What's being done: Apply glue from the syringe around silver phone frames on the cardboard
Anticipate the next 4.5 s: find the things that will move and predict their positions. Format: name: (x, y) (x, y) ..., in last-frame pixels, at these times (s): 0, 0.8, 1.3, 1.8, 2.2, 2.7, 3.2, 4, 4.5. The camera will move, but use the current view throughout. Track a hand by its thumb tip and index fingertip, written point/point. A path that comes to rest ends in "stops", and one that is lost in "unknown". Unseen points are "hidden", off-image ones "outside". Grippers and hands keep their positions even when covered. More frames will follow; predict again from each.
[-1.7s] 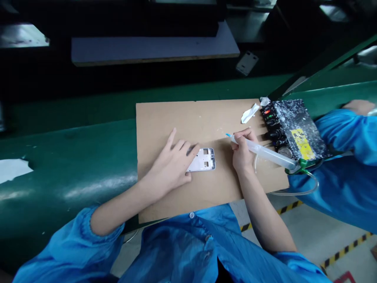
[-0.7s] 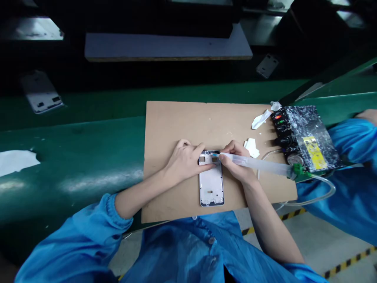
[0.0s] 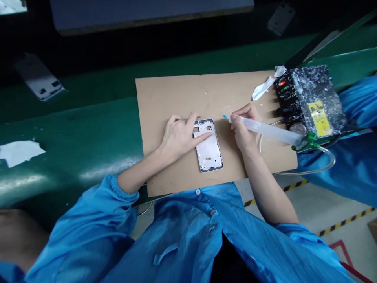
translucent glue syringe with blue tip: (268, 131) (268, 134) (260, 129) (270, 133) (277, 136) (273, 128) (254, 130) (252, 126) (253, 127)
silver phone frame: (207, 145) (244, 6) stops
silver phone frame: (39, 77) (39, 77) outside (43, 29) (232, 137) (225, 128) (220, 146) stops
left hand: (212, 137)/(201, 125) (151, 106)/(140, 99) (73, 65)/(72, 66) (62, 52)/(11, 40) (187, 139)/(195, 112) (214, 126)/(201, 103) (216, 132)/(211, 118) (216, 132)/(212, 114) (215, 133)/(212, 114)
right hand: (231, 112)/(235, 118) (237, 109)/(238, 115) (236, 106)/(235, 112) unknown

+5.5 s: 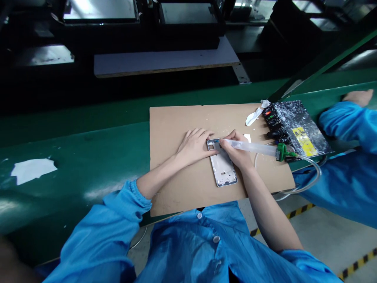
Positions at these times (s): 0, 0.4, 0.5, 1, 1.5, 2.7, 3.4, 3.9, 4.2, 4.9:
translucent glue syringe with blue tip: (251, 147) (255, 153) (262, 157) (253, 160) (265, 164) (263, 161) (265, 161) (253, 159) (276, 173) (259, 141)
silver phone frame: (222, 164) (222, 165) (223, 165) (220, 158) (221, 163) (222, 161) (222, 163) (211, 155) (203, 133) (220, 142)
left hand: (218, 152)/(214, 137) (218, 152)/(214, 137) (218, 153)/(214, 138) (214, 148)/(214, 138) (215, 149)/(213, 135) (216, 147)/(212, 137) (215, 149)/(213, 138) (212, 140)/(207, 128) (208, 122)/(197, 114) unknown
right hand: (220, 140)/(226, 144) (220, 140)/(225, 144) (220, 141)/(226, 145) (219, 151)/(225, 144) (217, 141)/(226, 143) (219, 145)/(227, 143) (220, 142)/(229, 144) (245, 134)/(245, 135) (303, 163)/(286, 158) (247, 134)/(239, 138)

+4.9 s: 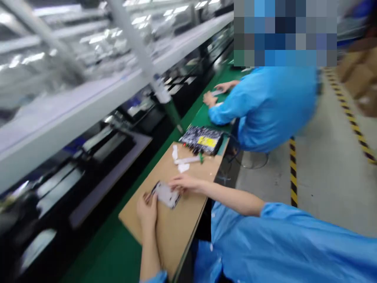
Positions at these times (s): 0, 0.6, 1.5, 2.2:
silver phone frame: (166, 194) (167, 200) outside outside
right hand: (163, 184)/(169, 185) (204, 207)/(207, 198) outside (134, 279)/outside

